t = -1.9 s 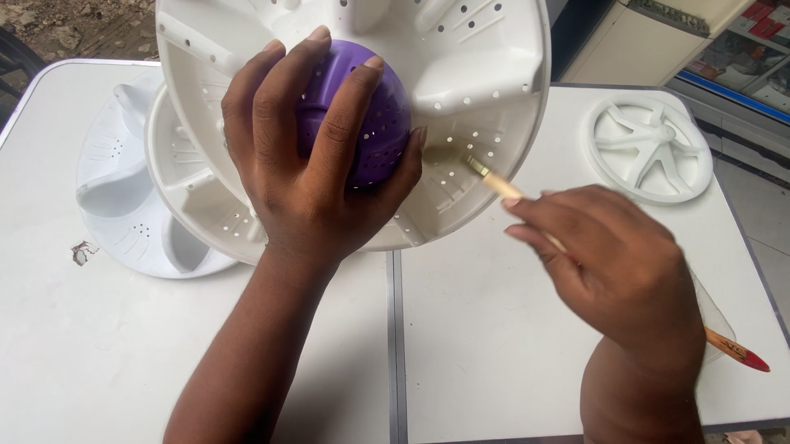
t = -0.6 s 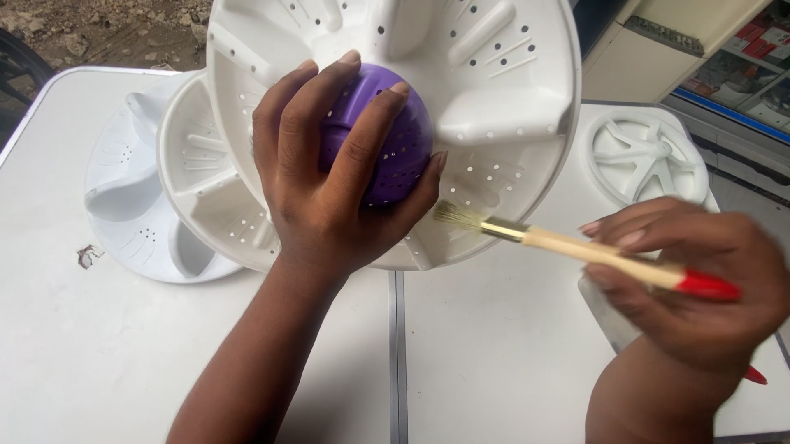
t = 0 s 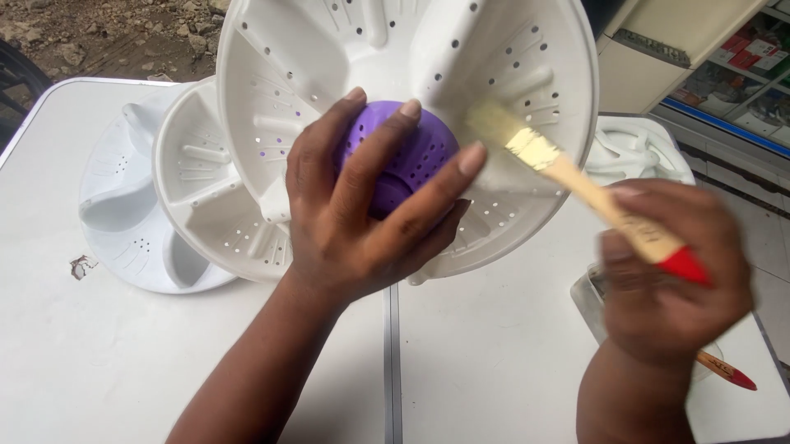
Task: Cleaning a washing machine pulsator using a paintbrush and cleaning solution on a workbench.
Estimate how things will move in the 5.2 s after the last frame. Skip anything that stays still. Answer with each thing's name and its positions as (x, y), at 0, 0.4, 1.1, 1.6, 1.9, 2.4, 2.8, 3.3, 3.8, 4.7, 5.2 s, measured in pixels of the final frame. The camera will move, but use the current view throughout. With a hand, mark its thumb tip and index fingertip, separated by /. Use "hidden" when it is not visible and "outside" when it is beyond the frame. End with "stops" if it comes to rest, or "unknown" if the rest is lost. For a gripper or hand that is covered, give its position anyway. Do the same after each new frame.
large white pulsator with purple cap: (402, 123) (395, 125) (400, 128) (417, 131) (410, 135) (360, 120) (359, 117) (379, 123) (423, 124) (385, 111) (382, 132)
light wooden paintbrush with red tip and gold ferrule: (590, 194) (586, 276) (563, 215) (660, 230) (715, 207) (443, 287) (438, 381) (722, 226) (740, 294) (589, 274) (678, 310)
left hand: (455, 187)/(470, 150) (443, 184)/(446, 148) (452, 187)/(436, 149) (470, 203)/(484, 185) (452, 182)/(434, 144) (399, 135)/(357, 95) (407, 138)/(371, 102) (427, 166)/(400, 131) (476, 198)/(481, 206) (443, 188)/(444, 171) (406, 159)/(363, 113)
right hand: (617, 240)/(631, 203) (612, 324)/(611, 282) (582, 187)/(566, 196) (730, 191)/(684, 238) (757, 248)/(727, 235) (434, 322)/(432, 314) (433, 425)/(426, 415) (768, 371)/(709, 260) outside/(756, 275) (577, 283)/(558, 250) (659, 327)/(718, 303)

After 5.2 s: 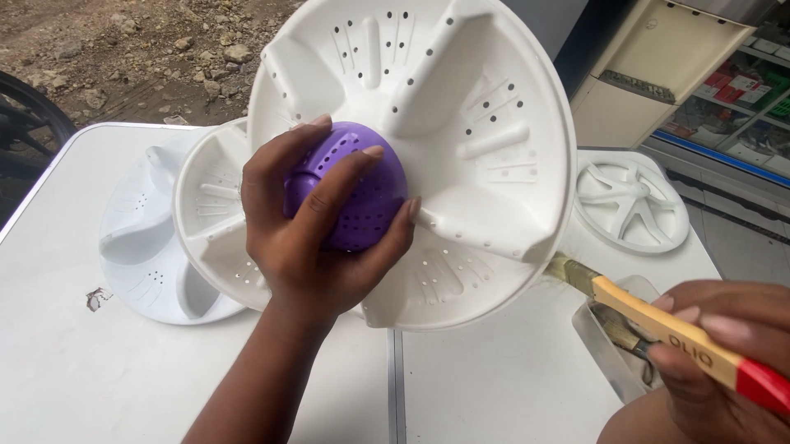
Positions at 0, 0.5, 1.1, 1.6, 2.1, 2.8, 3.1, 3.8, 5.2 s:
large white pulsator with purple cap: (385, 170) (366, 156) (399, 163) (386, 159) (380, 156) (386, 163) (419, 183) (418, 171) (435, 191)
light wooden paintbrush with red tip and gold ferrule: (667, 331) (716, 296) (598, 278) (648, 263) (618, 275) (671, 290) (747, 269) (605, 319) (649, 216)
left hand: (407, 194)/(369, 155) (412, 211)/(383, 180) (453, 237)/(448, 227) (436, 232)/(429, 213) (431, 225)/(430, 211) (440, 226)/(439, 217) (463, 252)/(474, 256) (461, 235)/(459, 226) (484, 284)/(483, 271)
right hand: (652, 348)/(702, 323) outside/(768, 351) (595, 314)/(656, 296) (635, 316)/(703, 310) (625, 305)/(671, 290) (728, 357)/(750, 334) outside/(746, 301) (546, 309)/(542, 277) (636, 308)/(648, 237)

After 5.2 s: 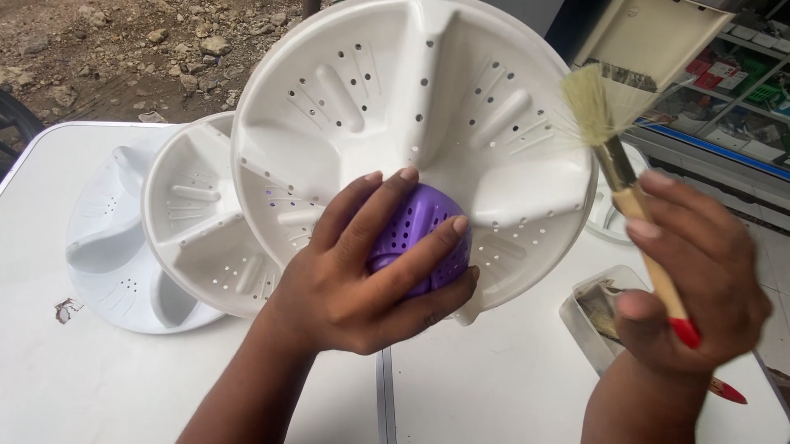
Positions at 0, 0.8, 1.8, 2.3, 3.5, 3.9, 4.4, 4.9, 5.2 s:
large white pulsator with purple cap: (417, 191) (380, 168) (363, 155) (336, 148) (372, 161) (357, 163) (356, 158) (356, 170) (371, 177)
light wooden paintbrush with red tip and gold ferrule: (636, 212) (595, 347) (412, 347) (477, 300) (548, 282) (598, 311) (580, 311) (553, 334) (531, 289)
left hand: (470, 287)/(469, 274) (434, 228)/(430, 218) (420, 218)/(415, 205) (400, 207)/(390, 186) (431, 226)/(431, 228) (420, 216)/(419, 218) (409, 212)/(402, 202) (397, 195)/(376, 179) (418, 205)/(400, 190)
right hand: (624, 307)/(635, 233) (676, 387)/(567, 323) (411, 396)/(405, 354) (467, 308)/(465, 306) (545, 304)/(544, 284) (662, 343)/(605, 311) (623, 342)/(580, 309) (588, 355)/(551, 330) (536, 292)/(525, 291)

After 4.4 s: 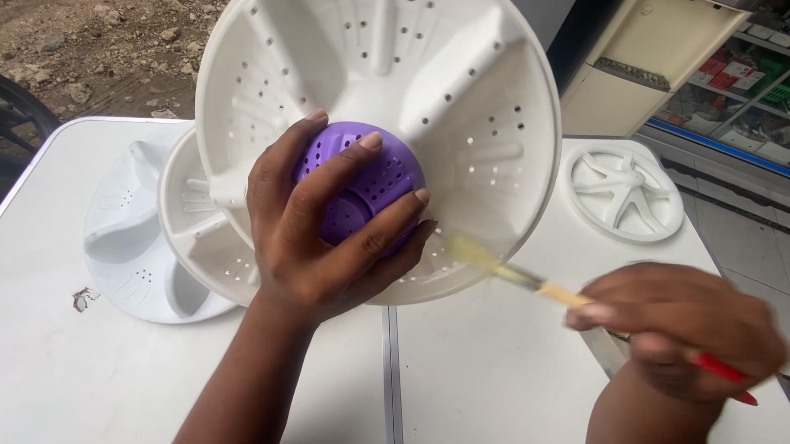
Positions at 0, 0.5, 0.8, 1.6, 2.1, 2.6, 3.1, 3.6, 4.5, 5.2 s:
large white pulsator with purple cap: (370, 150) (370, 162) (386, 169) (385, 168) (404, 179) (383, 169) (384, 169) (399, 178) (389, 173) (397, 178)
light wooden paintbrush with red tip and gold ferrule: (592, 307) (564, 330) (542, 285) (587, 321) (577, 303) (518, 317) (634, 242) (582, 307) (506, 320) (587, 269)
left hand: (422, 205)/(416, 195) (410, 189)/(391, 172) (431, 199)/(414, 183) (424, 193)/(406, 178) (438, 208)/(427, 191) (421, 194)/(404, 175) (422, 198)/(410, 185) (434, 205)/(422, 187) (425, 196)/(414, 181) (439, 220)/(434, 201)
right hand: (637, 339)/(592, 305) (600, 351)/(563, 326) (548, 288)/(536, 287) (648, 349)/(597, 326) (610, 318)/(579, 297) (501, 322)/(510, 330) (692, 275)/(650, 248) (620, 328)/(586, 304) (496, 333)/(497, 325) (602, 270)/(589, 261)

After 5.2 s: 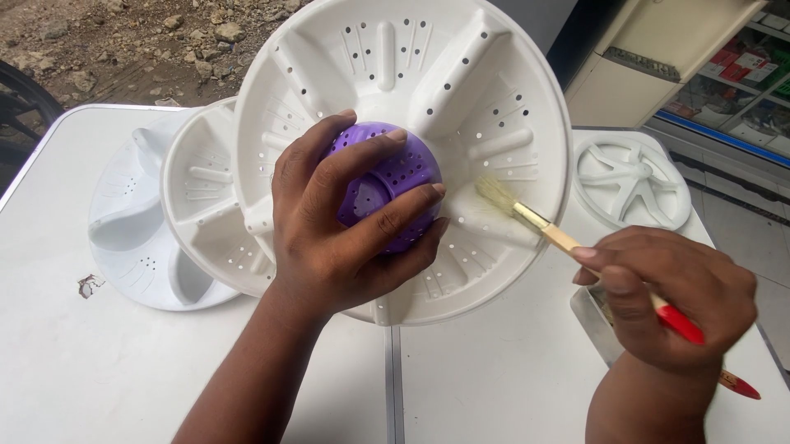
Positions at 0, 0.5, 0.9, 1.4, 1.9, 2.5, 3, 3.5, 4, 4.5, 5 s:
large white pulsator with purple cap: (395, 165) (392, 164) (395, 167) (408, 176) (396, 168) (416, 177) (417, 181) (402, 169) (386, 156) (403, 160) (400, 158)
light wooden paintbrush with red tip and gold ferrule: (588, 259) (573, 331) (607, 298) (555, 317) (619, 327) (585, 233) (607, 212) (571, 272) (557, 289) (634, 301) (569, 311)
left hand: (437, 209)/(432, 189) (428, 191)/(417, 174) (431, 194)/(417, 176) (435, 207)/(428, 179) (426, 195)/(410, 170) (458, 223)/(454, 205) (463, 238)/(460, 219) (449, 216)/(444, 199) (420, 190)/(404, 171) (434, 204)/(419, 185) (435, 208)/(428, 191)
right hand: (603, 260)/(590, 251) (597, 348)/(563, 323) (648, 304)/(614, 290) (577, 353)/(555, 311) (650, 341)/(613, 321) (590, 279)/(588, 226) (626, 259)/(596, 217) (602, 324)/(558, 251) (613, 345)/(538, 287) (713, 368)/(614, 291) (594, 354)/(549, 305)

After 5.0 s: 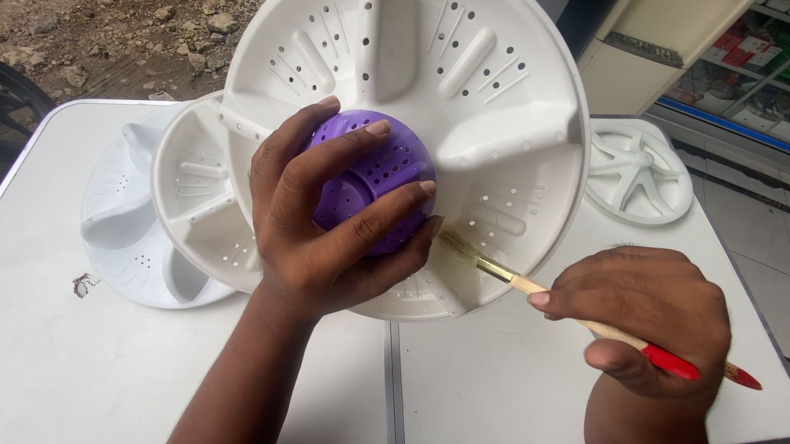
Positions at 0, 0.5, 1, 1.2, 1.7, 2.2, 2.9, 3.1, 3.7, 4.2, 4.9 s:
large white pulsator with purple cap: (393, 153) (394, 157) (399, 154) (408, 165) (394, 155) (380, 146) (378, 147) (375, 146) (378, 147) (399, 161) (402, 162)
light wooden paintbrush with red tip and gold ferrule: (568, 308) (630, 297) (590, 206) (584, 212) (587, 279) (550, 309) (623, 346) (625, 348) (551, 322) (693, 235) (569, 246)
left hand: (429, 204)/(421, 187) (434, 211)/(426, 195) (445, 222)/(449, 221) (460, 242)/(459, 237) (437, 211)/(432, 196) (423, 193)/(409, 178) (411, 184)/(385, 166) (406, 180)/(379, 161) (415, 186)/(398, 166) (436, 207)/(428, 187) (446, 219)/(441, 202)
right hand: (594, 354)/(548, 302) (725, 349)/(612, 292) (609, 273)/(584, 206) (618, 273)/(577, 200) (667, 364)/(586, 266) (584, 357)/(529, 300) (757, 412)/(604, 337) (761, 420)/(613, 339) (569, 348)/(537, 313) outside/(721, 244) (610, 347)/(581, 245)

